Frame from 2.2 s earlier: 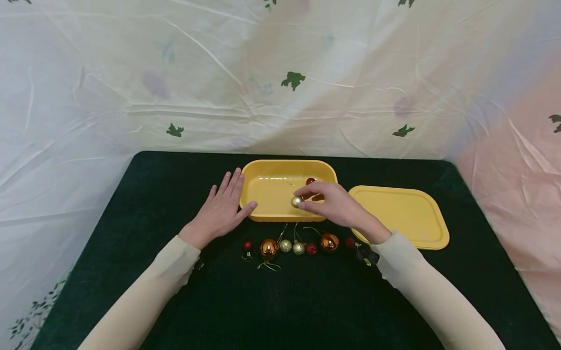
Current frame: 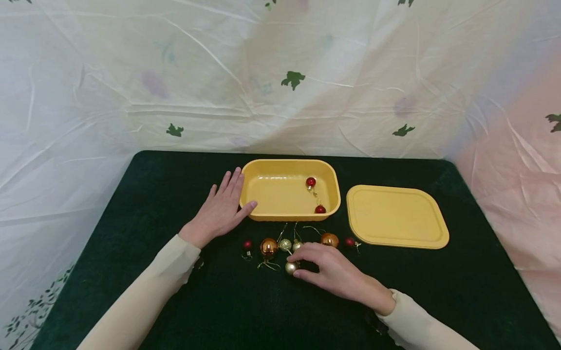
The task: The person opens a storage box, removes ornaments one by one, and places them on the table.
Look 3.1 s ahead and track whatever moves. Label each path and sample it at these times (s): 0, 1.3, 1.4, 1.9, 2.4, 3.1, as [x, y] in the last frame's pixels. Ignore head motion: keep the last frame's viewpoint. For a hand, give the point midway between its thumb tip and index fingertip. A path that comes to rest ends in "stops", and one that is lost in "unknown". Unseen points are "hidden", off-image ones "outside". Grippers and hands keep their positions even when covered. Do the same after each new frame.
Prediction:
right hand: [292, 269] [290, 275] [290, 275] [303, 263] [328, 209] [311, 181]

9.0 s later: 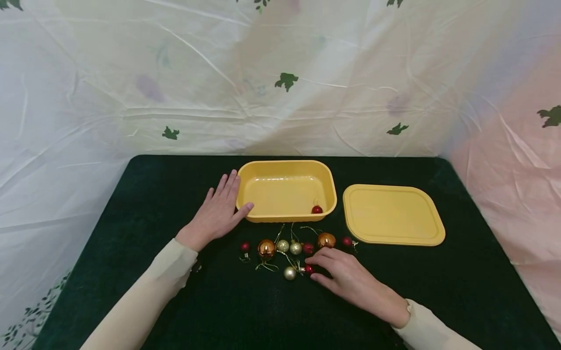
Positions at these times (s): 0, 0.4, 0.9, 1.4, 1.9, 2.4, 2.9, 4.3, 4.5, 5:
small shiny red ball ornament: [316, 209] [316, 209] [316, 209] [316, 209] [316, 209] [316, 209] [318, 211] [310, 196] [302, 199] [285, 213]
right hand: [309, 271] [309, 271] [335, 228] [336, 202] [333, 204] unknown

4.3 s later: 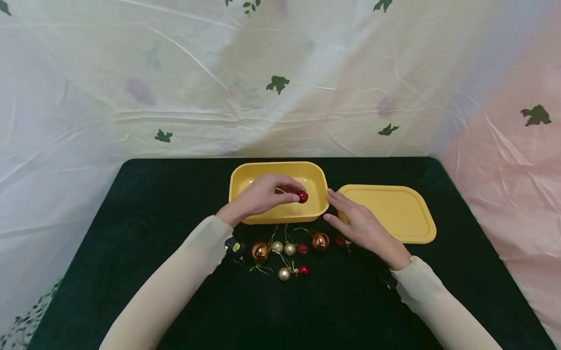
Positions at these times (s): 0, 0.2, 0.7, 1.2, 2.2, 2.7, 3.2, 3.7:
small shiny red ball ornament: [302, 196] [295, 200] [278, 213] [267, 232] [267, 266] [264, 275] stops
left hand: [303, 195] [295, 198] [278, 211] [267, 233] [267, 267] [265, 274] [262, 276] [261, 276]

